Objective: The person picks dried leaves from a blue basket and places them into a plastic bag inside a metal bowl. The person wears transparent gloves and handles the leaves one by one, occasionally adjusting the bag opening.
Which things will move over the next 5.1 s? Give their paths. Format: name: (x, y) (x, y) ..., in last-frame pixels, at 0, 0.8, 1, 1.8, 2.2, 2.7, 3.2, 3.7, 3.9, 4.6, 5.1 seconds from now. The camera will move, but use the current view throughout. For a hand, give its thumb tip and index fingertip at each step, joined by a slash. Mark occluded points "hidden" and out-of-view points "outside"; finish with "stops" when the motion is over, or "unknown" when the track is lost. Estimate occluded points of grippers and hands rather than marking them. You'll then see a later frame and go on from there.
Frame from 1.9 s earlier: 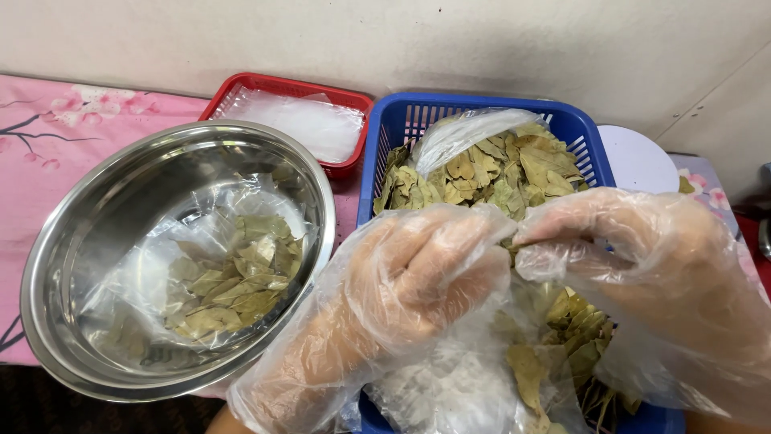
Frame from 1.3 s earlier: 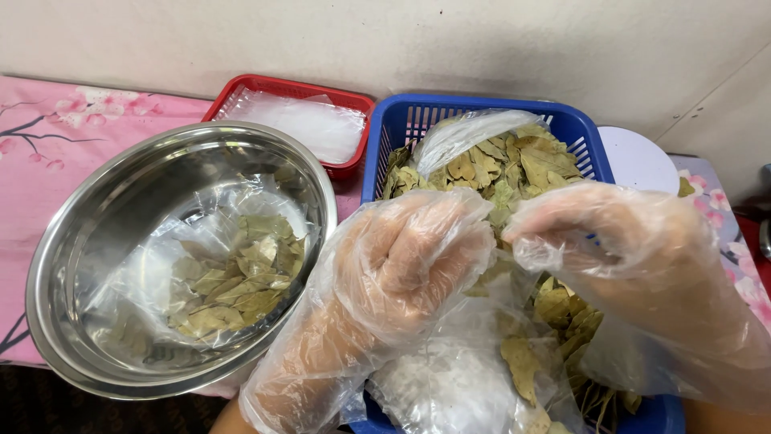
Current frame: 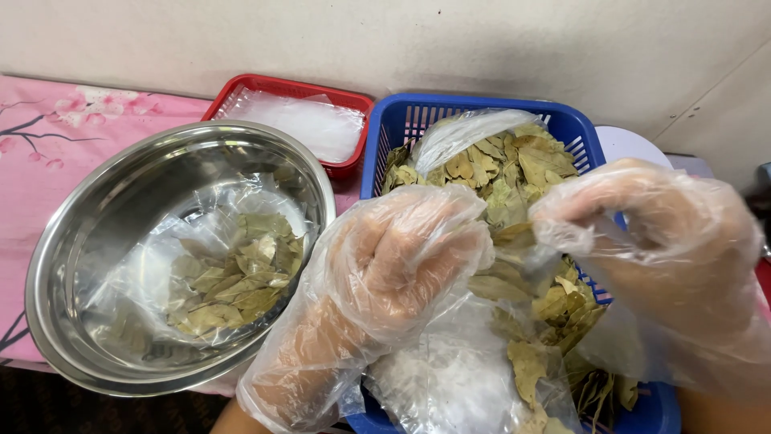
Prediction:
small clear plastic bag with bay leaves: (508, 268) (511, 276) (517, 276) (520, 287) (521, 289) (503, 264) (499, 264) (500, 268) (505, 274) (496, 283) (502, 285)
small bunch of dried bay leaves: hidden hidden (509, 221) (529, 220) (530, 218) hidden hidden hidden hidden hidden hidden
small bunch of dried bay leaves: hidden hidden hidden hidden hidden hidden (502, 219) (541, 185) (562, 183) (525, 240) (523, 255)
left hand: (473, 249)/(470, 221) (466, 240)/(467, 199) (480, 246)/(487, 242) (485, 251)/(478, 221) (489, 254)/(485, 255) (473, 246)/(467, 216) (454, 240)/(443, 198) (469, 239)/(462, 212) (479, 238)/(474, 219) (475, 241)/(469, 206) (480, 249)/(472, 223)
right hand: (542, 235)/(551, 210) (504, 252)/(489, 176) (493, 243)/(475, 215) (543, 248)/(556, 177) (536, 242)/(542, 179) (553, 184)/(549, 171) (502, 240)/(485, 205) (551, 186)/(554, 158) (572, 176)/(579, 165) (534, 247)/(527, 218) (548, 254)/(532, 227)

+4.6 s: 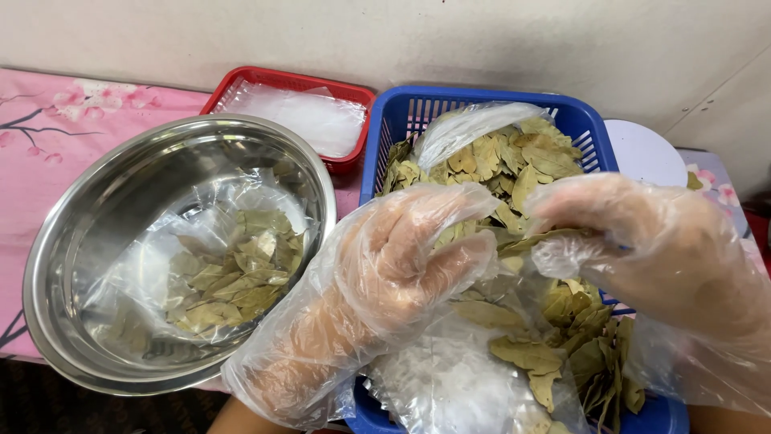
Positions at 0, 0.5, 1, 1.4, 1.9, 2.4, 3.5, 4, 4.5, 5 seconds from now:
small clear plastic bag with bay leaves: (504, 287) (509, 290) (516, 286) (515, 293) (523, 286) (526, 286) (507, 260) stops
small bunch of dried bay leaves: (532, 241) (531, 257) (537, 238) (522, 253) (528, 276) (530, 279) (525, 251) stops
small bunch of dried bay leaves: hidden hidden hidden hidden hidden hidden hidden hidden (510, 219) (550, 190)
left hand: (482, 243)/(476, 206) (487, 251)/(479, 225) (487, 253)/(484, 220) (480, 255)/(476, 219) (484, 259)/(478, 221) (487, 258)/(475, 224) (457, 242)/(450, 194) (458, 242)/(452, 197) (457, 241)/(450, 202) (464, 242)/(457, 202)
right hand: (542, 248)/(535, 218) (558, 257)/(541, 229) (562, 238)/(560, 204) (534, 266)/(533, 224) (585, 227)/(594, 217) (554, 202)/(571, 200) (574, 193)/(565, 183) (527, 237)/(485, 217) (527, 235)/(509, 233) (579, 196)/(581, 173)

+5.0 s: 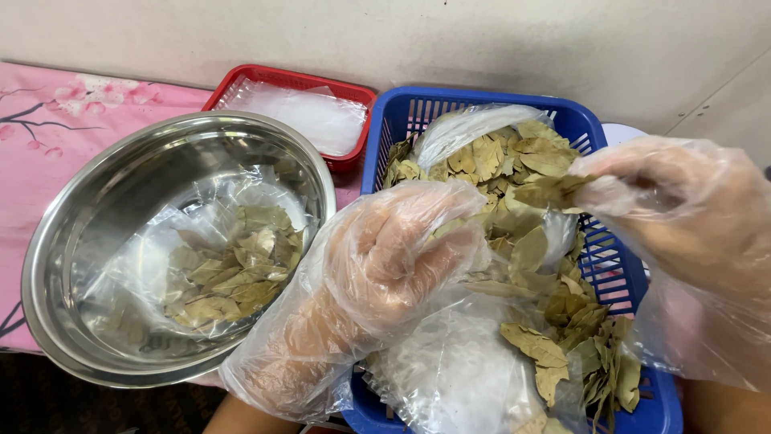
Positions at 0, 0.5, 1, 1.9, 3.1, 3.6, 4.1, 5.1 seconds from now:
small clear plastic bag with bay leaves: (511, 260) (516, 268) (518, 273) (515, 289) (518, 252) (537, 234) (524, 228) (416, 218)
small bunch of dried bay leaves: (552, 192) (583, 205) (532, 231) (525, 248) hidden hidden hidden hidden
left hand: (467, 240)/(462, 201) (474, 249)/(468, 209) (480, 258)/(471, 218) (487, 261)/(478, 223) (461, 253)/(454, 229) (480, 252)/(470, 228) (497, 252)/(500, 189) (370, 209)/(371, 198)
right hand: (579, 198)/(581, 176) (599, 230)/(621, 172) (565, 240)/(578, 206) (546, 259)/(564, 240) (543, 266)/(542, 214) (589, 256)/(600, 225) (597, 190)/(617, 194) (519, 238)/(516, 175)

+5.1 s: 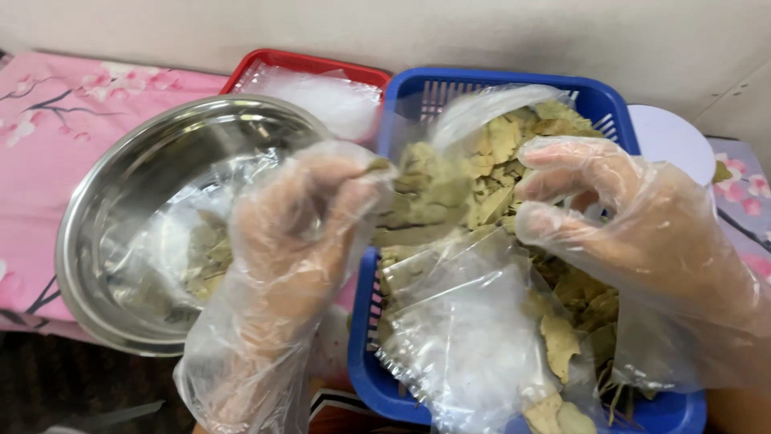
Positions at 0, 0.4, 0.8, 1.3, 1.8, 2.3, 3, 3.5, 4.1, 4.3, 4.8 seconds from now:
small clear plastic bag with bay leaves: (419, 193) (231, 230) (250, 232) stops
empty clear plastic bag: hidden hidden hidden hidden (438, 266) (476, 274) (519, 229) (512, 228) (515, 231) (531, 237) (527, 232)
left hand: (374, 186)/(376, 176) (192, 202)/(182, 209) (237, 219)/(178, 200) (249, 209)/(103, 182) (368, 235)/(314, 207) (458, 294)/(452, 238) (453, 230)/(427, 250) (480, 237)/(461, 201) (455, 240)/(481, 235) (465, 247)/(495, 235) (469, 238)/(489, 240)
right hand: (532, 221)/(531, 156) (511, 230)/(504, 186) (511, 239)/(500, 200) (522, 256)/(499, 214) (544, 221)/(525, 199) (539, 257)/(515, 220) (563, 189)/(571, 185) (562, 195)/(579, 205) (547, 241)/(547, 226) (550, 258)/(595, 244) (553, 263)/(593, 240)

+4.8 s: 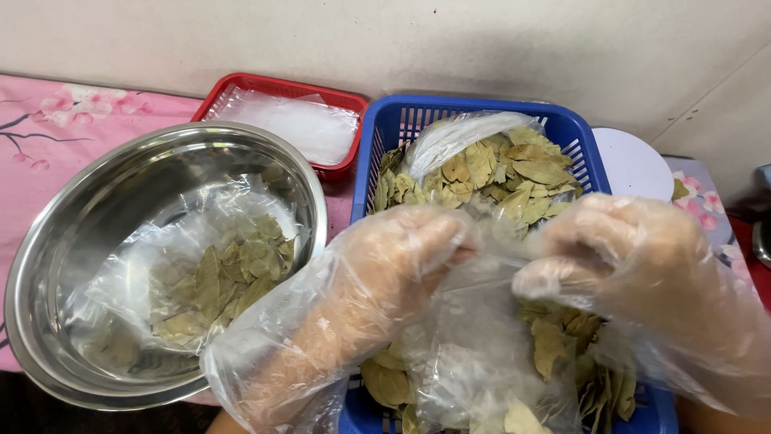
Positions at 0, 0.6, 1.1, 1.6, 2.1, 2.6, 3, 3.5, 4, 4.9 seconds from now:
empty clear plastic bag: (494, 251) (490, 252) (510, 254) (499, 260) (489, 263) (505, 254) (497, 256) (506, 251) (509, 270) (505, 266)
left hand: (442, 254)/(461, 256) (463, 256)/(468, 244) (468, 257)/(497, 236) (459, 261)/(480, 254) (475, 269)/(471, 255) (480, 278)/(492, 266) (442, 250)/(465, 257) (445, 255)/(476, 249) (498, 296)/(488, 273) (493, 278)/(470, 269)
right hand: (522, 275)/(558, 252) (513, 261)/(541, 270) (548, 251)/(559, 264) (500, 306)/(554, 268) (517, 260)/(557, 288) (551, 233)/(597, 263) (537, 266)/(537, 246) (540, 269)/(553, 267) (509, 311)/(571, 306) (542, 279)/(549, 280)

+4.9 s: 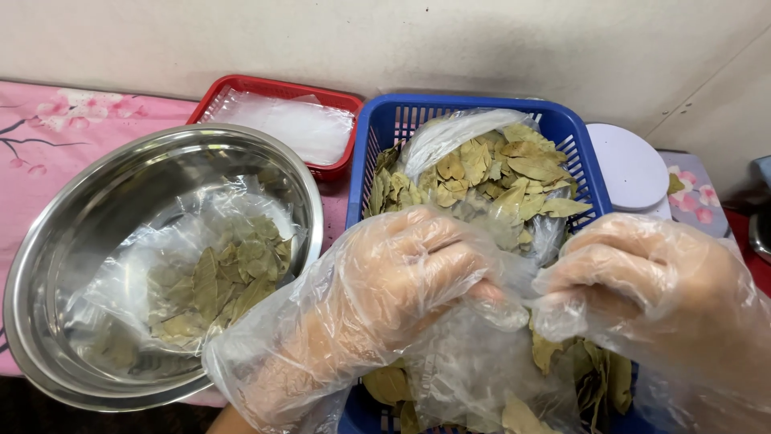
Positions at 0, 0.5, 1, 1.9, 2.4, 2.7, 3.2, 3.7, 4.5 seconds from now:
empty clear plastic bag: (516, 271) (518, 258) (542, 199) (518, 260) (515, 265) (510, 266) (512, 267) (535, 293) (521, 281)
left hand: (501, 282)/(478, 272) (487, 264)/(485, 248) (484, 247)/(459, 155) (496, 276)/(491, 279) (503, 291)/(521, 260) (486, 274)/(501, 281) (493, 287)/(502, 294) (512, 297)/(529, 260) (483, 270)/(472, 251)
right hand: (550, 282)/(557, 283) (549, 272)/(570, 279) (720, 233)/(601, 233) (530, 278)/(544, 272) (511, 293)/(573, 299) (509, 306)/(546, 283) (506, 302)/(553, 304) (528, 285)/(581, 308) (576, 313)/(583, 307)

